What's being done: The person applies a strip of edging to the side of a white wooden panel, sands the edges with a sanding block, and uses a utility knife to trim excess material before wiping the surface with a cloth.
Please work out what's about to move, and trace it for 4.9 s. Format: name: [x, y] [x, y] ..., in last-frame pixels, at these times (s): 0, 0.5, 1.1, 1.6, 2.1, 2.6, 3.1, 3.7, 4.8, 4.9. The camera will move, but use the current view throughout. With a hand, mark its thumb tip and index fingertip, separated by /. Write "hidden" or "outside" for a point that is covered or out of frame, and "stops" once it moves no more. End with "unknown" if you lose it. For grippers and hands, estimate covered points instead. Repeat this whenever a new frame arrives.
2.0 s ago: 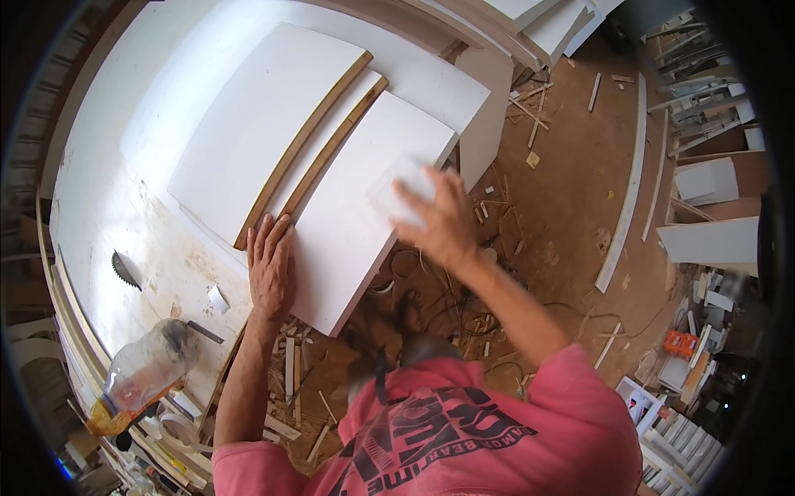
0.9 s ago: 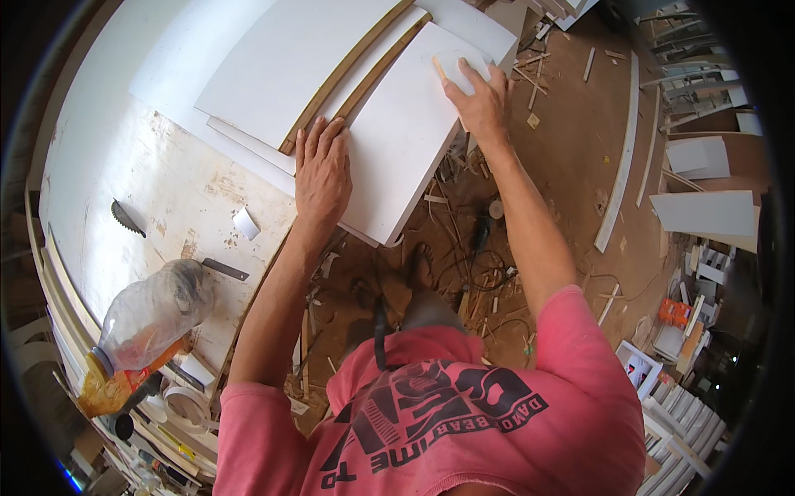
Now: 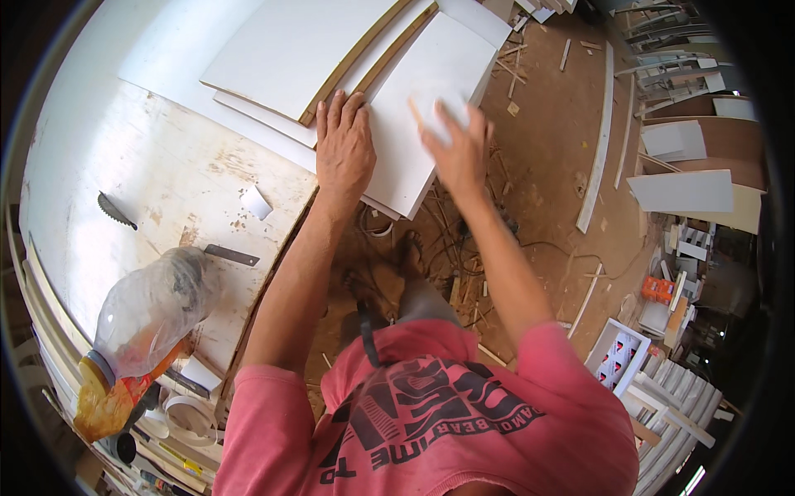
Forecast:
white-faced wooden sanding block: [439, 119] [436, 133] [413, 141] [451, 96] [492, 63] [512, 91] [511, 89] [503, 89] [438, 169] [453, 143]
left hand: [358, 125]/[359, 107] [356, 125]/[360, 105] [343, 139]/[348, 118] [333, 143]/[343, 120] [331, 139]/[340, 115] [382, 93]/[378, 71] [404, 79]/[387, 67] [405, 77]/[386, 65] [427, 74]/[425, 50] [426, 73]/[424, 50]
right hand: [418, 150]/[432, 119] [418, 157]/[431, 126] [414, 148]/[415, 116] [439, 103]/[442, 74] [487, 67]/[490, 53] [523, 81]/[508, 75] [511, 73]/[496, 71] [508, 70]/[488, 78] [428, 164]/[459, 140] [450, 136]/[468, 116]

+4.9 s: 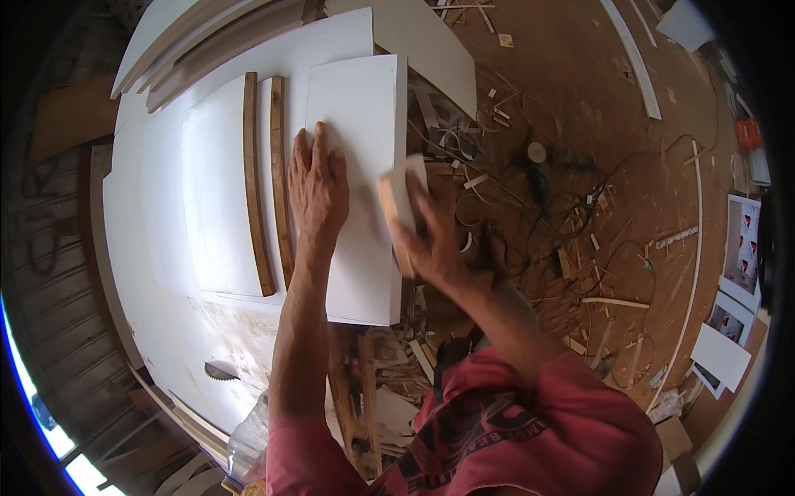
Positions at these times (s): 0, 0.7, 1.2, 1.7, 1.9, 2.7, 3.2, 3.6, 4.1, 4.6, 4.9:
long white laminated panel: [355, 184] [355, 184] [355, 184] [355, 184] [355, 184] [355, 184] [355, 184] [351, 176] [362, 171] [352, 163] [352, 163]
white-faced wooden sanding block: [405, 211] [406, 70] [394, 146] [400, 249] [399, 235] [405, 210] [386, 272] [431, 296] [443, 307] [451, 288] [437, 293]
left hand: [335, 151]/[318, 125] [336, 151]/[321, 125] [328, 145]/[311, 120] [324, 139]/[309, 117] [325, 138]/[311, 116] [320, 139]/[310, 116] [320, 137]/[312, 116] [319, 128]/[310, 109] [318, 117]/[306, 102] stops
right hand: [391, 212]/[409, 158] [396, 84]/[413, 56] [387, 157]/[405, 114] [392, 259]/[410, 216] [394, 236]/[407, 192] [395, 235]/[412, 194] [373, 307]/[388, 266] [409, 316]/[439, 281] [422, 326]/[439, 299] [427, 310]/[454, 277] [422, 316]/[439, 286]

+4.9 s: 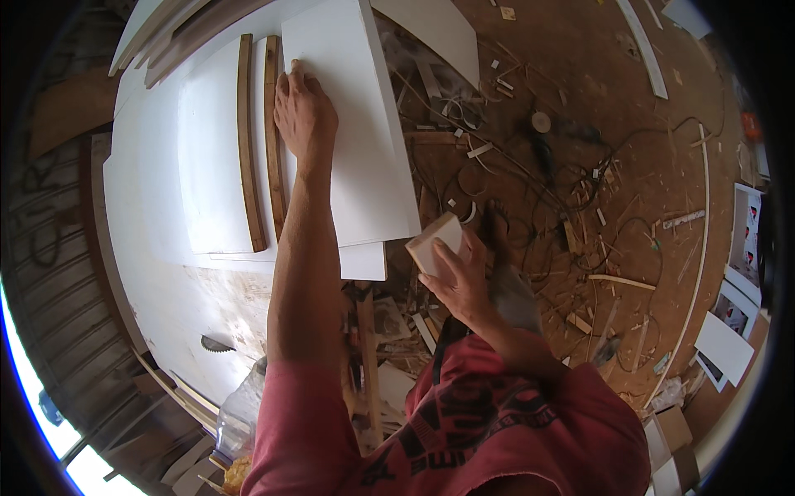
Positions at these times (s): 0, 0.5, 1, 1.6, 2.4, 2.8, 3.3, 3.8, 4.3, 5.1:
white-faced wooden sanding block: [437, 247] [383, 58] [372, 2] [388, 89] [445, 264] [280, 295] [255, 314] stops
flat dark metal trimming blade: hidden hidden hidden hidden [312, 440] [312, 440] [312, 424] [327, 437] [381, 359] [439, 261]
small white laminate scrap: hidden hidden hidden hidden [283, 323] [294, 329] [309, 336] hidden hidden hidden
left hand: [309, 75]/[296, 63] [310, 82]/[298, 70] [310, 95]/[300, 78] [309, 108]/[299, 88] [301, 192]/[260, 177] [351, 422]/[348, 421] [327, 419]/[314, 421] [333, 438]/[321, 436] [407, 374]/[379, 358] [340, 138]/[321, 112]
right hand: [423, 275]/[439, 238] [379, 83]/[389, 48] [362, 15]/outside [376, 109]/[381, 63] [439, 252]/[421, 200] [269, 300]/[248, 278] [313, 347]/[297, 325] [385, 363]/[371, 345] [397, 337]/[385, 332] [427, 264]/[432, 230]

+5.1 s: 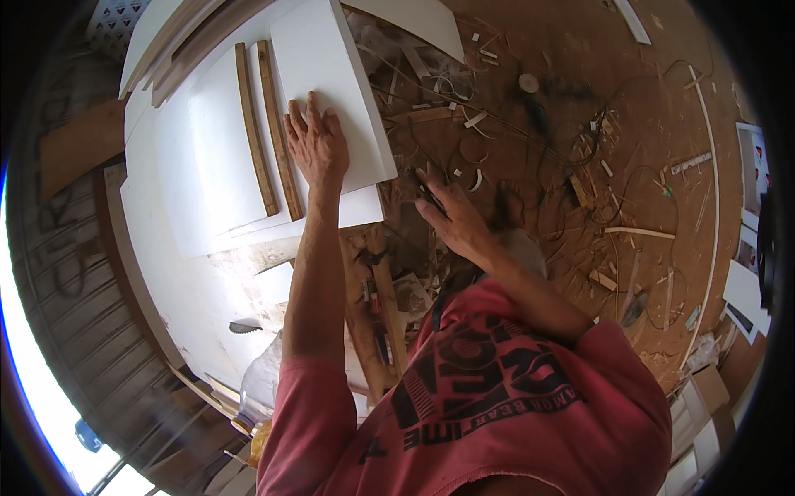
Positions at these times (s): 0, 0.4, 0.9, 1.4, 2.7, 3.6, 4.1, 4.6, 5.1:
long white laminated panel: [332, 97] [326, 97] [326, 97] [326, 97] [326, 97] [326, 97] [326, 97] [323, 81] [321, 76]
flat dark metal trimming blade: [427, 196] [408, 175] [396, 136] [392, 141] [367, 52] outside [359, 24] [390, 150] [378, 107]
left hand: [330, 113]/[310, 95] [329, 113]/[310, 94] [329, 115]/[311, 95] [324, 121]/[306, 102] [313, 76]/[293, 65] unknown
right hand: [421, 206]/[424, 178] [404, 195]/[409, 168] [393, 152]/[401, 130] [392, 157]/[400, 135] [373, 71]/[375, 62] [359, 4]/[363, 0] [364, 35]/[365, 33] [397, 170]/[395, 151] [391, 127]/[386, 113]

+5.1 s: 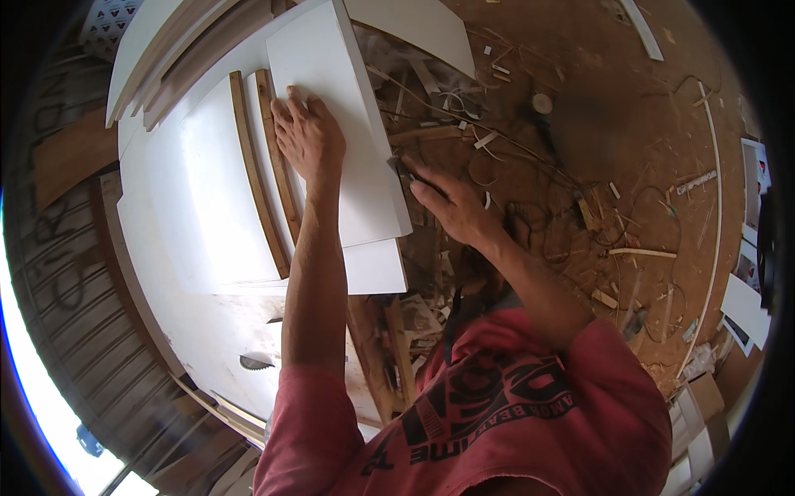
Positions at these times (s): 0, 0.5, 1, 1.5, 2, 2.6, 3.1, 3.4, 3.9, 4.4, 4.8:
flat dark metal trimming blade: [404, 171] [403, 188] [377, 91] [348, 11] [424, 234] [422, 220] [387, 142] [389, 144] [379, 92] [367, 38] [361, 25]
left hand: [313, 99]/[292, 90] [306, 106]/[284, 96] [309, 108]/[286, 96] [312, 113]/[291, 100] [311, 102]/[289, 91] [315, 97]/[293, 82] [321, 103]/[301, 85] [321, 105]/[302, 87] [322, 104]/[304, 86] [324, 103]/[308, 84] [329, 104]/[307, 85]
right hand: [415, 188]/[407, 164] [415, 205]/[406, 178] [383, 104]/[383, 97] [351, 16]/[353, 18] [431, 251]/[423, 224] [422, 245]/[424, 200] [382, 163]/[393, 121] [380, 157]/[393, 117] [368, 108]/[385, 71] [353, 52]/[370, 29] [352, 44]/[366, 20]

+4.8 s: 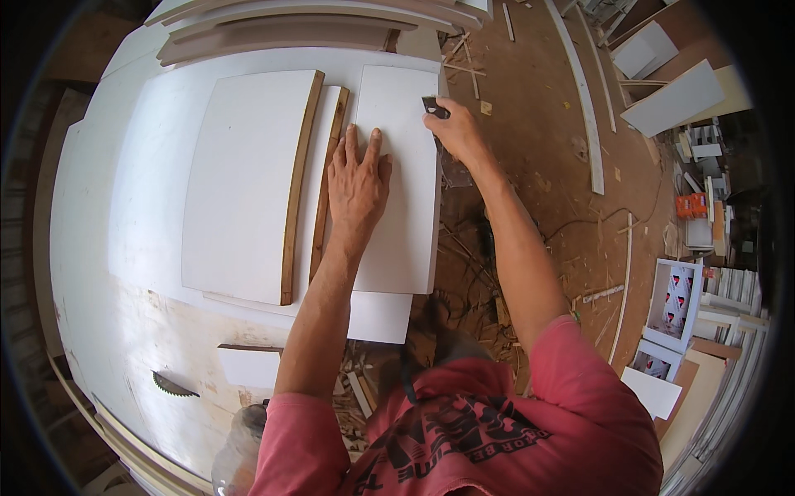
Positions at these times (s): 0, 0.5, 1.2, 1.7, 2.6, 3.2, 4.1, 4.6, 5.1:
flat dark metal trimming blade: [436, 109] [431, 139] [433, 121] [432, 85] [432, 169] [425, 288] [438, 282] [436, 138] [486, 181]
left hand: [385, 160]/[374, 132] [381, 160]/[369, 133] [380, 162]/[368, 135] [384, 164]/[374, 136] [378, 154]/[371, 129] [375, 154]/[368, 129] [374, 152]/[366, 127] [365, 170]/[360, 141] [364, 168]/[355, 142]
right hand: [426, 121]/[437, 106] [424, 147]/[437, 127] [424, 128]/[436, 111] [421, 90]/[432, 76] [422, 179]/[438, 157] [415, 301]/[430, 267] [430, 294]/[435, 265] [431, 139]/[430, 129] [475, 156]/[460, 147]

